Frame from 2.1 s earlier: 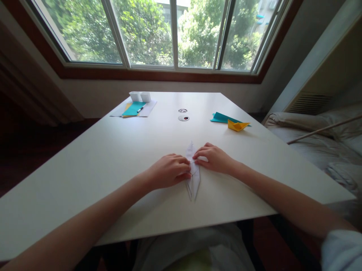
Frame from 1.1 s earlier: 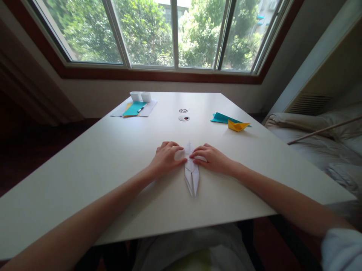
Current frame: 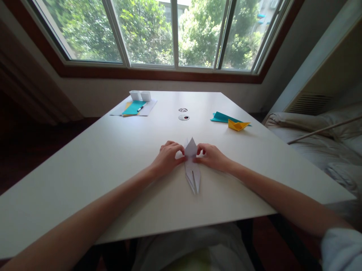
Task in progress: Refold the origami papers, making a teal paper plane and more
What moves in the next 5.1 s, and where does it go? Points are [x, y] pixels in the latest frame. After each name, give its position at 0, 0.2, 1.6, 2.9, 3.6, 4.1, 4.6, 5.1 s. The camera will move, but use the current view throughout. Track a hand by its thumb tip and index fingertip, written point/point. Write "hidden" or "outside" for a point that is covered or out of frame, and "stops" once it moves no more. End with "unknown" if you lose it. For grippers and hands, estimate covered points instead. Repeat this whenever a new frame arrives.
white origami paper crane: [192, 165] [192, 166] [193, 166] [189, 157] [192, 155] [192, 156] [199, 143] [197, 151]
left hand: [186, 158]/[184, 156] [187, 158]/[185, 158] [193, 168]/[189, 164] [191, 154]/[189, 144] [191, 151]/[190, 152] [190, 152]/[189, 147] [182, 141]/[184, 143] [185, 153]/[187, 141]
right hand: [195, 160]/[197, 156] [196, 160]/[197, 159] [197, 164]/[194, 161] [193, 160]/[195, 147] [196, 152]/[193, 151] [195, 152]/[194, 153] [203, 138]/[206, 141] [203, 148]/[195, 144]

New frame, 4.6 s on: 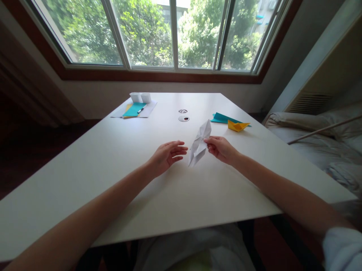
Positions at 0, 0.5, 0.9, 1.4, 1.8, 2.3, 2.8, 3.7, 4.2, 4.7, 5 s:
white origami paper crane: [199, 144] [197, 152] [192, 164] [191, 151] [191, 153] [191, 154] [192, 157] [190, 157] [190, 154] [190, 149] [191, 148]
left hand: [182, 142]/[184, 144] [186, 154]/[187, 142] [185, 163]/[188, 163] [190, 157]/[188, 162] [189, 160]/[186, 149] [188, 161]/[190, 164] [184, 172]/[190, 160] [187, 166]/[190, 161] [190, 164]/[187, 159] [187, 157]/[184, 142] [189, 158]/[188, 148]
right hand: [203, 139]/[206, 141] [203, 149]/[196, 145] [197, 164]/[192, 160] [196, 157]/[196, 156] [197, 159]/[191, 143] [194, 162]/[192, 157] [194, 164]/[189, 157] [197, 168]/[192, 153] [197, 157]/[196, 156] [197, 152]/[195, 145] [197, 152]/[195, 149]

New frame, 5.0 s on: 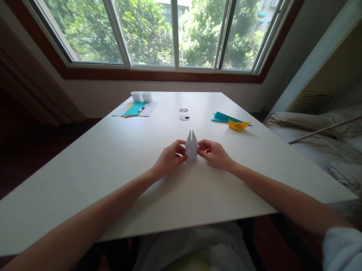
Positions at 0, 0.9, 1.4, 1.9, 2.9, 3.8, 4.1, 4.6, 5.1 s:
white origami paper crane: [192, 147] [192, 148] [197, 139] [190, 139] [190, 137] [192, 138] [192, 138] [190, 140] [188, 138]
left hand: [189, 157]/[188, 146] [189, 162]/[189, 158] [186, 156]/[188, 146] [188, 150]/[185, 142] [195, 156]/[192, 149] [192, 152]/[192, 151] [190, 151]/[191, 150] [187, 148]/[184, 141] [188, 146]/[188, 147]
right hand: [197, 151]/[195, 148] [196, 162]/[194, 153] [198, 148]/[196, 148] [195, 155]/[192, 144] [195, 151]/[192, 146] [196, 150]/[194, 148] [197, 147]/[195, 149] [195, 151]/[192, 147] [197, 151]/[196, 147]

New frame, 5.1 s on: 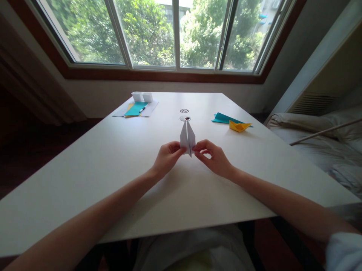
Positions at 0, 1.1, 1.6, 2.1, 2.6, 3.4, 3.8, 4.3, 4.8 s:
white origami paper crane: [188, 140] [189, 140] [190, 144] [192, 149] stops
left hand: [188, 148]/[188, 149] [190, 152]/[189, 149] [191, 153]/[188, 152] [191, 154]/[186, 158] [191, 152]/[185, 154] [186, 147]/[184, 145] [187, 151]/[185, 147] [188, 153]/[187, 149] [185, 148]/[187, 150]
right hand: [196, 154]/[196, 149] [195, 153]/[195, 147] [194, 154]/[195, 154] [195, 156]/[196, 157] [195, 154]/[195, 156] [197, 153]/[195, 152] [196, 155]/[195, 142] [197, 156]/[196, 144] [199, 154]/[196, 149]

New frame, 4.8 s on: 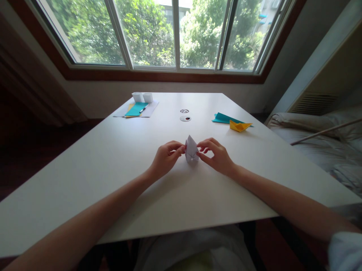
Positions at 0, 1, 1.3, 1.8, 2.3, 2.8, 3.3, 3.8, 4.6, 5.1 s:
white origami paper crane: [191, 151] [191, 151] [192, 150] [191, 150] [190, 151] [190, 151] [191, 151] [192, 155] [193, 161] [194, 163]
left hand: [186, 148]/[188, 150] [187, 152]/[185, 147] [188, 155]/[186, 147] [187, 153]/[188, 151] [189, 153]/[188, 151] [188, 154]/[187, 154] [189, 154]/[188, 153] [189, 156]/[188, 154] [191, 159]/[189, 158] [190, 160]/[192, 161]
right hand: [199, 154]/[197, 148] [197, 156]/[196, 154] [197, 154]/[194, 152] [197, 160]/[195, 159] [201, 163]/[194, 161] [201, 161]/[191, 160] [200, 157]/[194, 150] [199, 157]/[196, 149] [197, 157]/[194, 155] [199, 159]/[194, 157]

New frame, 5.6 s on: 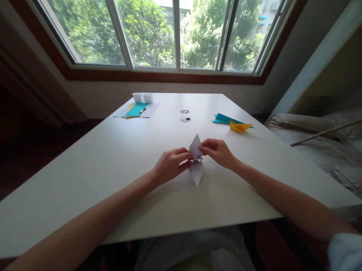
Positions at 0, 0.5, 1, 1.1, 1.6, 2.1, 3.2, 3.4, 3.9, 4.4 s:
white origami paper crane: [196, 159] [197, 159] [198, 151] [198, 150] [193, 149] [191, 153] [195, 157] [194, 156] [194, 150] [193, 158]
left hand: [191, 162]/[195, 161] [192, 162]/[195, 162] [190, 145]/[184, 150] [191, 145]/[186, 153] [192, 151]/[183, 146] [191, 152]/[187, 149] [193, 156]/[192, 151] [192, 154]/[188, 150] [185, 155]/[188, 148] [191, 155]/[192, 155]
right hand: [199, 149]/[200, 150] [198, 147]/[198, 150] [201, 143]/[202, 144] [202, 143]/[203, 143] [199, 148]/[201, 137] [200, 154]/[198, 149] [197, 159]/[197, 162] [198, 156]/[199, 160] [199, 156]/[195, 154] [198, 157]/[198, 149]

